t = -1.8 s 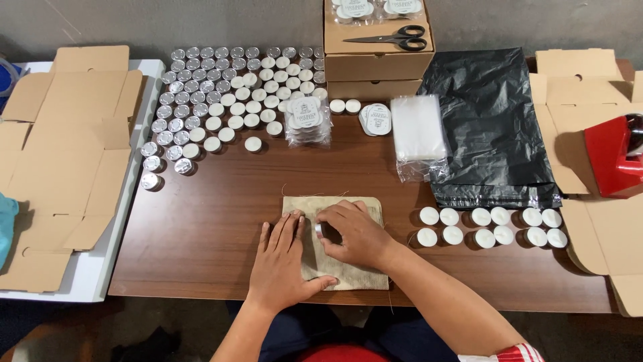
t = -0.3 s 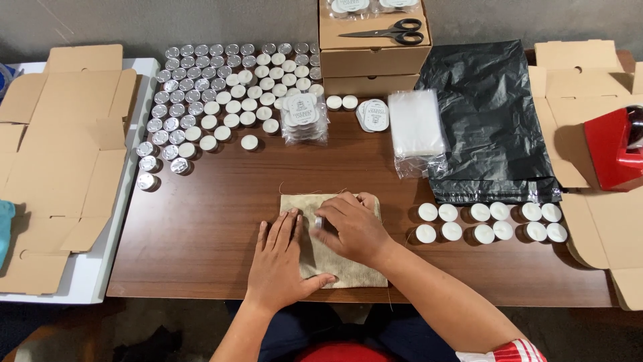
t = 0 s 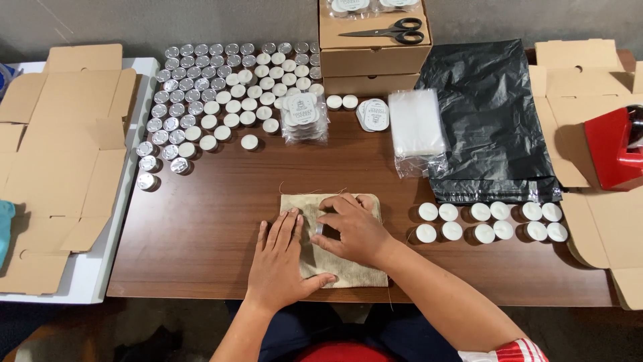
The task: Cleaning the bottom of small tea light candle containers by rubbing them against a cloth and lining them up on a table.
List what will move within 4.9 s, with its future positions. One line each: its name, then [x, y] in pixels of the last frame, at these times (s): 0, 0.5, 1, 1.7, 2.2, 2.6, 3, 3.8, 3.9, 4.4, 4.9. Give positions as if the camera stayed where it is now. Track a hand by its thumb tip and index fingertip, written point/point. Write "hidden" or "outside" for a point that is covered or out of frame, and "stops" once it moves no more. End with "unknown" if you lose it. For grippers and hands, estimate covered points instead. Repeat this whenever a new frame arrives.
white tea light candle: [320, 229] [318, 224] [320, 221] [320, 220] [317, 223] [329, 225] [398, 207] [394, 206] stops
white tea light candle: [249, 143] [249, 143] [249, 143] [249, 143] [249, 143] [249, 143] [249, 143] [249, 143] [249, 143] [248, 146] [306, 216]
right hand: [313, 239]/[318, 226] [314, 236]/[314, 215] [311, 232]/[315, 210] [312, 242]/[317, 209] [311, 237]/[311, 216] [324, 237]/[314, 221] [395, 217]/[394, 193] [335, 217]/[330, 187] [307, 199]/[298, 175] [255, 164]/[250, 149] [304, 226]/[296, 207]

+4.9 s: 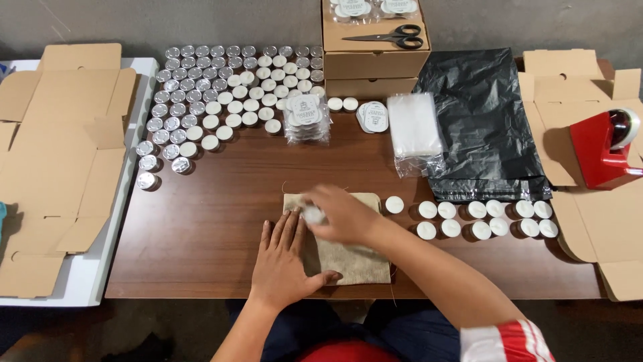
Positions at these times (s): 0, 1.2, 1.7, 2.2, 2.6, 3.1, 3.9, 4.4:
white tea light candle: [313, 214] [329, 239] [329, 235] [333, 237] [333, 238] [329, 239] stops
right hand: [309, 224]/[301, 206] [323, 252]/[321, 235] [334, 244]/[316, 231] [323, 258]/[317, 227] [320, 252]/[320, 221] [332, 251]/[318, 224] [321, 251]/[318, 220] [334, 255]/[314, 224]

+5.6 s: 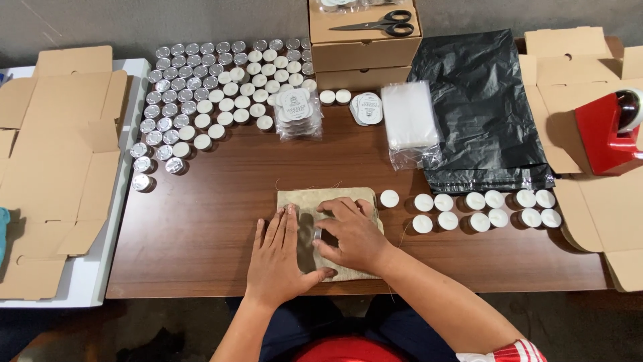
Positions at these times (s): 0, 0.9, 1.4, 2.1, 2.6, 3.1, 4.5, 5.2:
white tea light candle: [318, 234] [319, 226] [317, 230] [317, 226] [318, 228] [318, 226] [324, 244] [391, 221]
right hand: [317, 244]/[317, 231] [315, 230]/[317, 222] [314, 235]/[313, 210] [312, 233]/[318, 216] [315, 236]/[321, 224] [315, 234]/[320, 219] [324, 256]/[321, 239] [385, 233]/[397, 212]

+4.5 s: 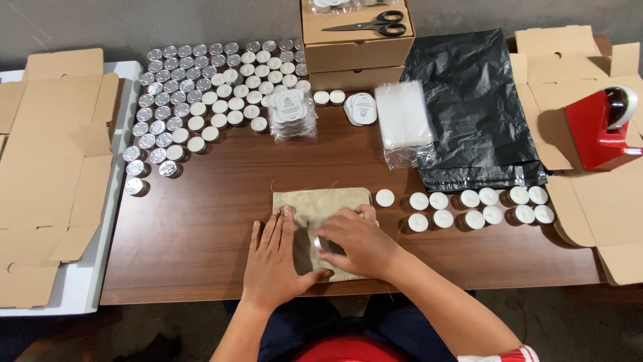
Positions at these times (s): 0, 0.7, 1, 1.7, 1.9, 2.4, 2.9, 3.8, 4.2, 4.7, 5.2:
white tea light candle: [320, 244] [387, 220] stops
white tea light candle: [259, 124] [259, 124] [259, 124] [254, 125] [253, 137] [289, 198] [311, 248] [314, 240] [310, 241] [315, 242] [316, 233]
right hand: [321, 257]/[317, 240] [381, 233]/[393, 211] [379, 230]/[390, 213] [262, 161]/[249, 151] [263, 160]/[253, 148] [290, 203]/[282, 187] [314, 259]/[303, 245] [312, 253]/[305, 228] [318, 250]/[305, 235] [315, 251]/[314, 232] [313, 240]/[313, 223]

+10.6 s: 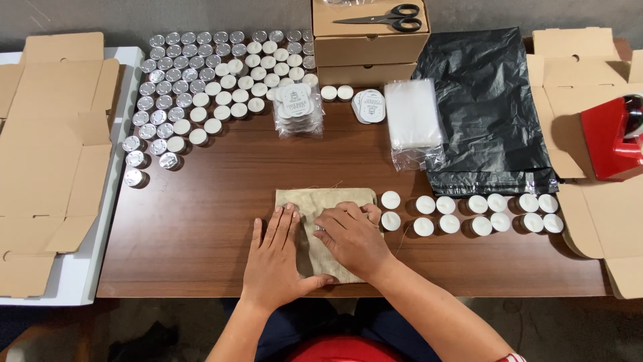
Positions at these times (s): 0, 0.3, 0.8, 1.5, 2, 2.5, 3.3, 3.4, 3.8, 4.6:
white tea light candle: [320, 229] [318, 231] [312, 267] [369, 206] [367, 203] stops
white tea light candle: [212, 126] [212, 126] [212, 126] [212, 126] [212, 126] [206, 129] [278, 251] [281, 259] [280, 262] [287, 229]
folded beige cloth: [329, 236] [329, 236] [329, 236] [289, 241] [281, 242] stops
left hand: [335, 281]/[297, 212] [335, 280]/[296, 211] [323, 277]/[312, 219] [286, 284]/[267, 225] [281, 283]/[258, 224] [281, 286]/[254, 227] [290, 289]/[249, 217] [297, 287]/[259, 217] [299, 281]/[260, 217] [302, 290]/[263, 219]
right hand: [316, 228]/[318, 225] [313, 240]/[315, 218] [307, 288]/[309, 261] [364, 213]/[367, 195] [332, 204]/[332, 184] [228, 151]/[215, 147] [279, 263]/[269, 245] [281, 268]/[271, 251] [278, 273]/[268, 254] [288, 240]/[283, 224]

